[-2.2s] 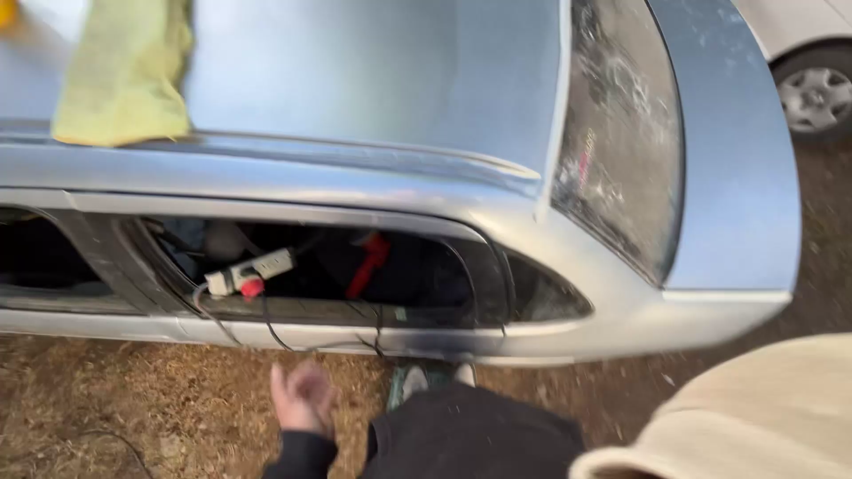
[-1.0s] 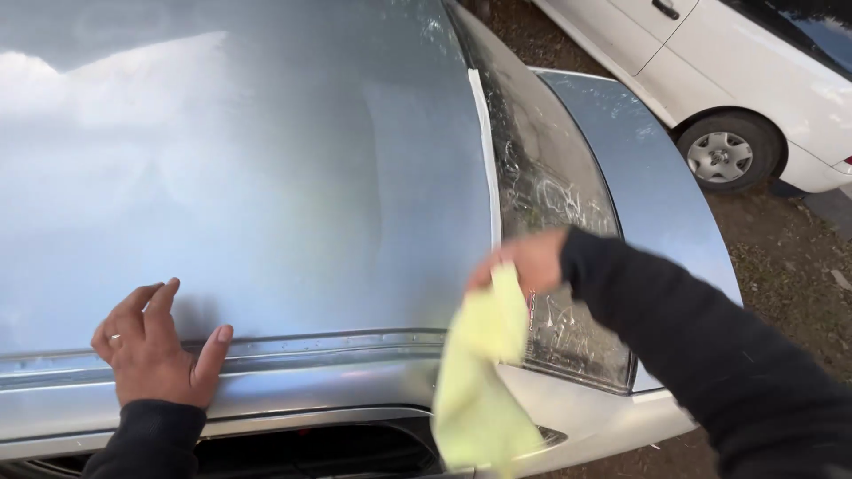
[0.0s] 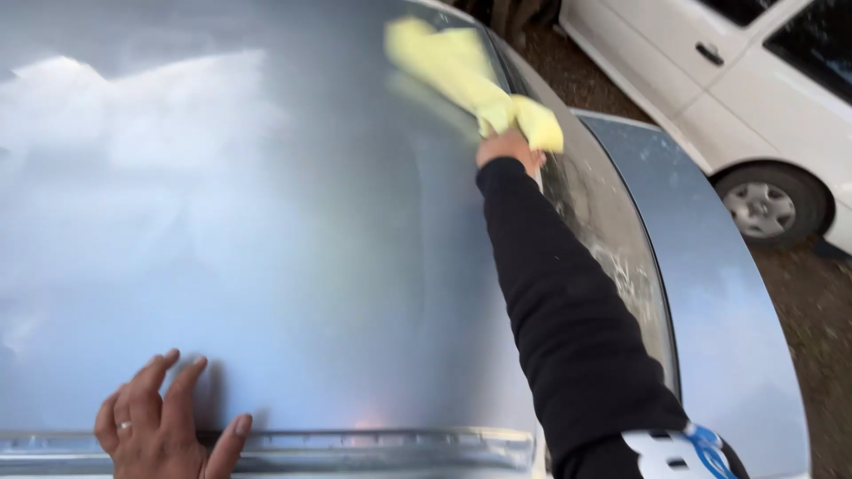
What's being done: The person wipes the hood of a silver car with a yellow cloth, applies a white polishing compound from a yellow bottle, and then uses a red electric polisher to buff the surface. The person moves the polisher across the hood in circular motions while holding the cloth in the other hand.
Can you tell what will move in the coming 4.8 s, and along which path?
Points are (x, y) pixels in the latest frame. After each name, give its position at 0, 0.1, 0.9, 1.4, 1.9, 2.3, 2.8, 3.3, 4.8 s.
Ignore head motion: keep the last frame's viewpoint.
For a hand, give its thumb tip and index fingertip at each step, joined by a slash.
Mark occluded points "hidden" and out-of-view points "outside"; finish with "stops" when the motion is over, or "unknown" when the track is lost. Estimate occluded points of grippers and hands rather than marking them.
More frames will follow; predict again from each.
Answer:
yellow microfiber cloth: (466, 80) (512, 131) (342, 130) (440, 212) (440, 212) (440, 212) (440, 212) (423, 220) (291, 329)
left hand: (241, 409)/(192, 363) (244, 413)/(196, 365) (232, 418)/(190, 375) (230, 427)/(189, 383) (231, 423)/(183, 381) (230, 423)/(182, 379) (257, 414)/(208, 373) (250, 414)/(203, 367) (238, 425)/(196, 375)
right hand: (474, 123)/(478, 117) (447, 140)/(453, 146) (369, 154)/(369, 151) (478, 138)/(479, 111) (516, 144)/(542, 133) (535, 260)/(552, 221) (551, 98)/(558, 98) (468, 212)/(455, 201) (413, 302)/(376, 284)

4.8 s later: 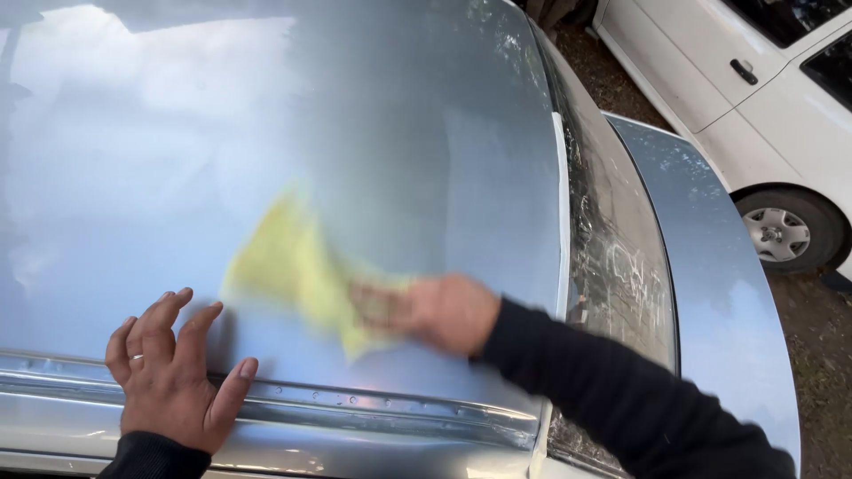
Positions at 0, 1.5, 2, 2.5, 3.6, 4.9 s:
yellow microfiber cloth: (306, 277) (43, 353) stops
yellow polish bottle: hidden outside outside outside outside (543, 429)
left hand: (249, 361)/(212, 310) outside outside outside (223, 322)/(150, 283) (220, 316)/(146, 272)
right hand: (424, 268)/(390, 246) outside/(343, 435) outside/(354, 408) outside/(331, 427) outside (529, 351)/(525, 342)

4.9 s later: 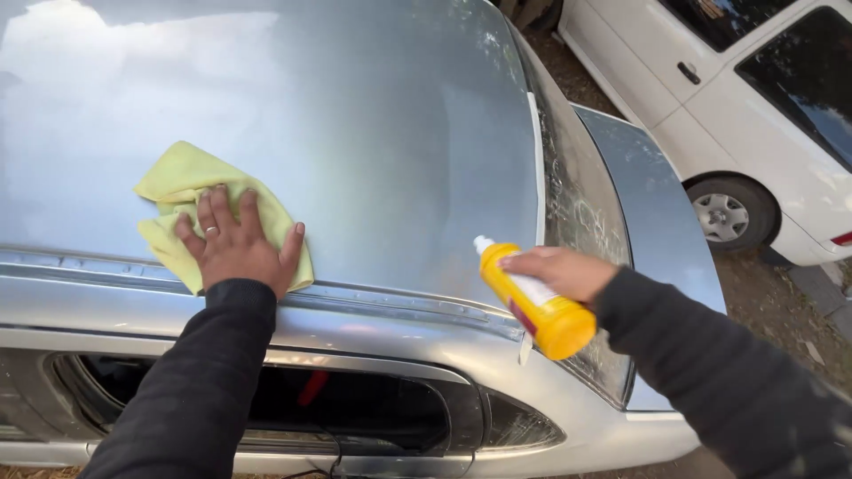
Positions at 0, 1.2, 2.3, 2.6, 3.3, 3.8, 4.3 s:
yellow polish bottle: (535, 298) (705, 87) (568, 295) (770, 141) (615, 303) (587, 317) (696, 137)
right hand: (527, 241)/(522, 244) (648, 87)/(618, 90) (572, 230)/(573, 227) (730, 140)/(735, 119) (596, 266)/(585, 277) (572, 276)/(565, 278) (647, 154)/(711, 126)

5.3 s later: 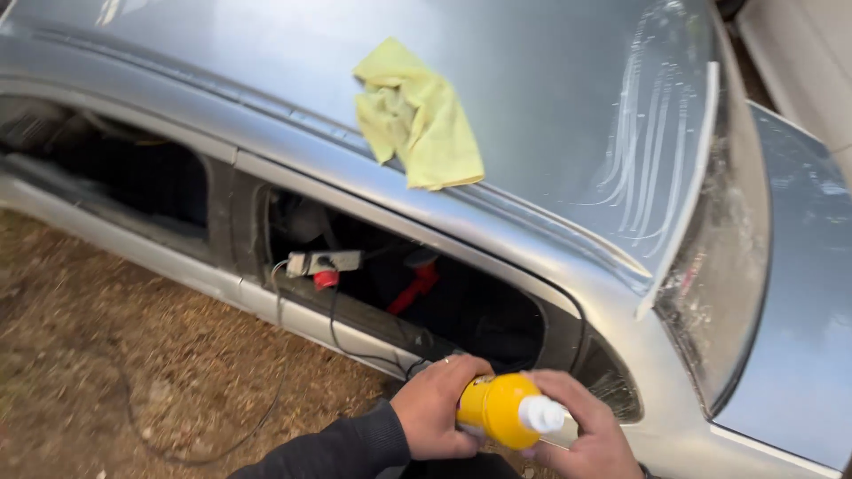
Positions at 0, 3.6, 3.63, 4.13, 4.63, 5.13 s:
red electric polisher: (414, 283) (414, 283) (414, 283) (414, 283) (414, 290) (473, 286)
left hand: (482, 443)/(486, 374) (278, 266)/(286, 254) (275, 264)/(283, 254) (402, 291)/(400, 287) (398, 302)/(398, 294) (424, 263)/(419, 269)
right hand: (528, 454)/(536, 376) (251, 395)/(255, 399) (255, 395)/(258, 400) (297, 410)/(298, 415) (306, 446)/(308, 452) outside

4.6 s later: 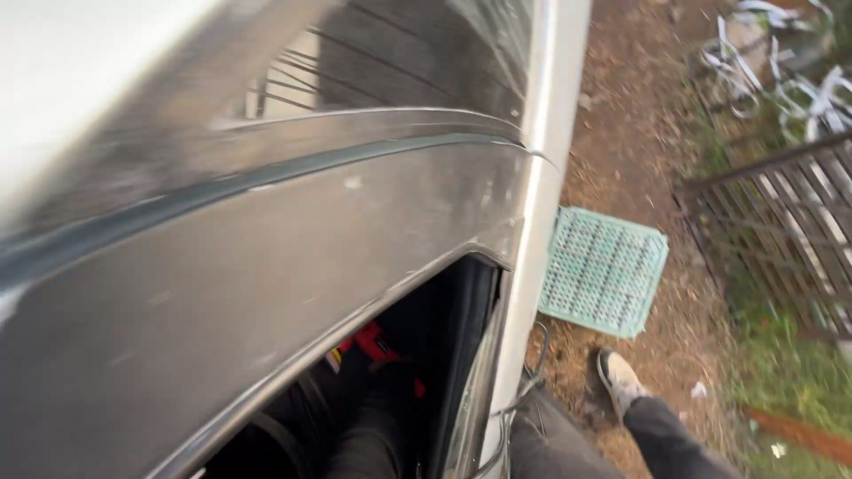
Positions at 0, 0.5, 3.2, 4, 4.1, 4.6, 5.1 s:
red electric polisher: (373, 349) (297, 282) hidden hidden hidden hidden hidden
left hand: (389, 307)/(374, 302) (311, 302)/(324, 307) outside unknown
right hand: (619, 472)/(621, 459) (744, 388)/(741, 372) unknown

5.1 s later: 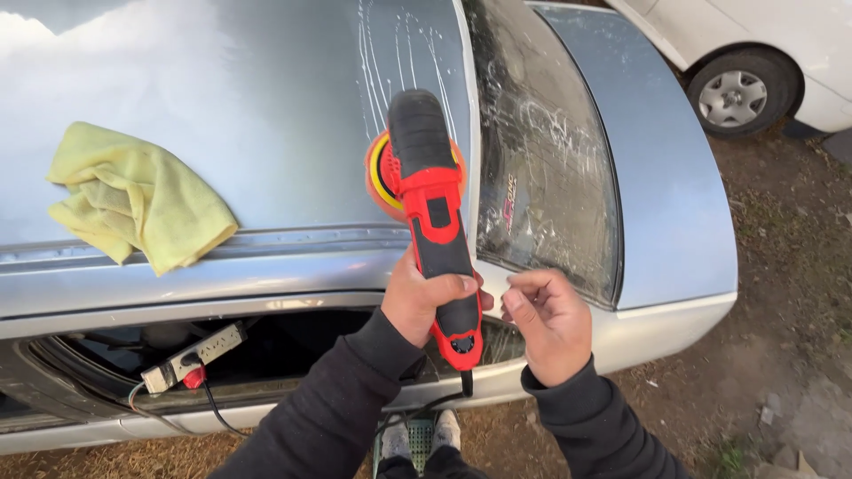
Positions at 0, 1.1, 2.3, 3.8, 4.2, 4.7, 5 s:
red electric polisher: (434, 220) (443, 204) (420, 173) (459, 117) (384, 100) (473, 94) (422, 53)
left hand: (466, 285)/(462, 253) (465, 191)/(403, 100) (210, 195)/(155, 157) (207, 206)/(164, 170) (208, 206)/(166, 168) (213, 205)/(172, 166) (214, 205)/(175, 167)
right hand: (502, 302)/(502, 290) (439, 267)/(466, 199) (439, 246)/(464, 167) (463, 170)/(497, 110) (408, 173)/(430, 100) (475, 141)/(513, 90) (431, 106)/(462, 45)

